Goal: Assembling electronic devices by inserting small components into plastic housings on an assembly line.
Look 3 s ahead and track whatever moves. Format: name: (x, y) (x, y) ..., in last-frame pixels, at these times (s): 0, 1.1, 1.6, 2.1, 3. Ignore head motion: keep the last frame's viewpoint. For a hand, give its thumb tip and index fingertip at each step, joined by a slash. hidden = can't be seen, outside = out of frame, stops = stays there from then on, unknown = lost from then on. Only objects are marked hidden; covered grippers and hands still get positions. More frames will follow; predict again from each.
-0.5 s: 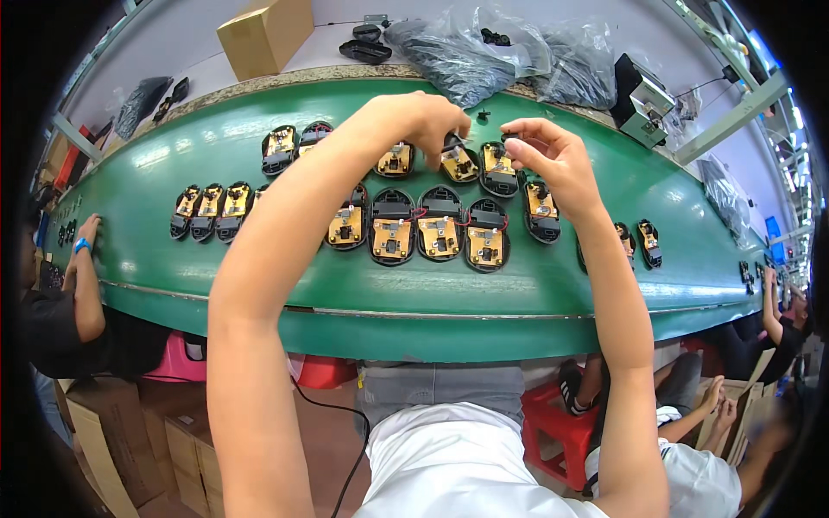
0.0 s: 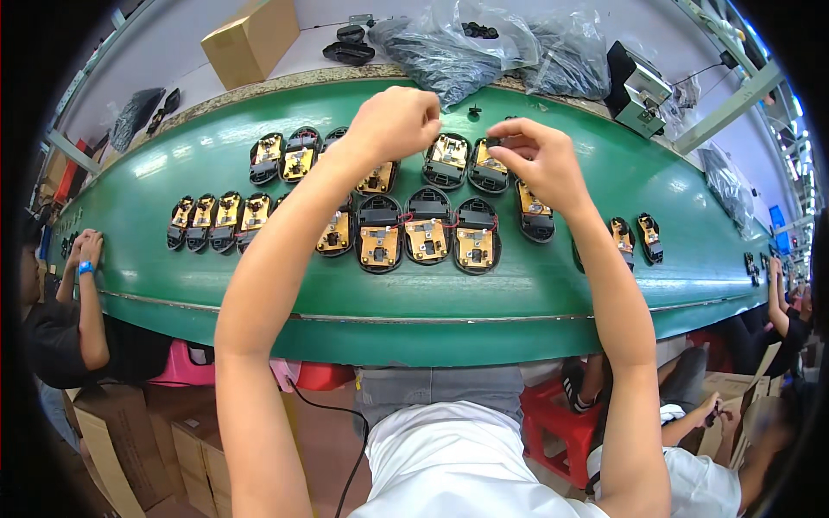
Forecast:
small black component: (494, 142) (457, 140) (448, 137) (455, 133) hidden
left hand: (439, 125)/(426, 127) (448, 146)/(446, 136) (445, 145)/(446, 136) (445, 144)/(442, 138) (369, 146)/(380, 133)
right hand: (492, 151)/(492, 134) (458, 147)/(461, 134) (458, 144)/(462, 137) (460, 141)/(464, 133) (443, 117)/(440, 106)

